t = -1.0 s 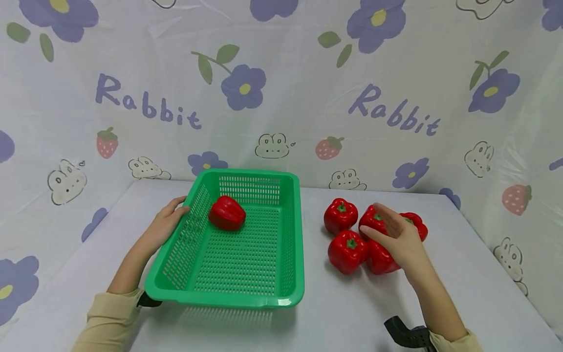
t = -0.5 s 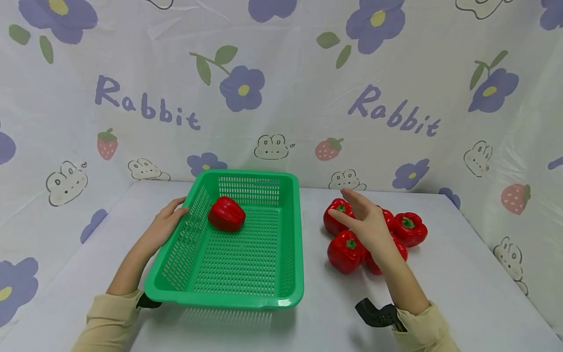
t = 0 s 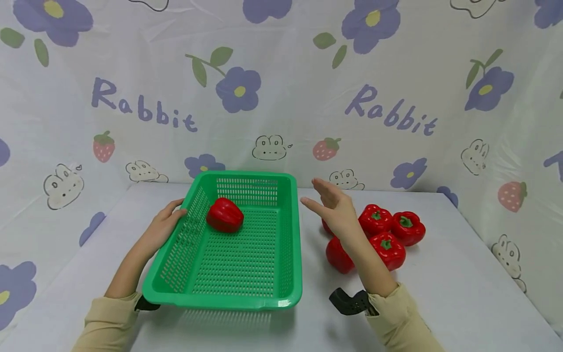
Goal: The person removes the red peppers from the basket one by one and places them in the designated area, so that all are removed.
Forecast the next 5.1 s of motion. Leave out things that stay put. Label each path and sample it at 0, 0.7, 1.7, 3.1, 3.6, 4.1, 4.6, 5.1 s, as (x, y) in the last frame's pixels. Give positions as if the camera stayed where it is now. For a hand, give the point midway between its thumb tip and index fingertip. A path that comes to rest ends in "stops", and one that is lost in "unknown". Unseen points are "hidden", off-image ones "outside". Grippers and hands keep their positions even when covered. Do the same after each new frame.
right hand: (311, 188) (288, 177) (261, 171) (236, 186) (235, 195) (233, 206) stops

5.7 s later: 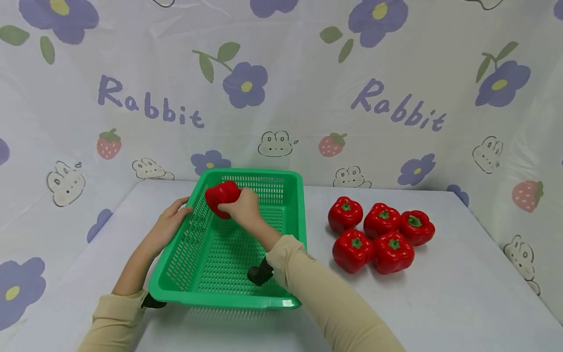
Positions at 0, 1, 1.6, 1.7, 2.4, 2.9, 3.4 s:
red bell pepper: (223, 199) (232, 176) (293, 188) (303, 191) (389, 213) (439, 238) (445, 255)
right hand: (239, 197) (250, 177) (305, 189) (315, 191) (391, 213) (434, 235) (442, 251)

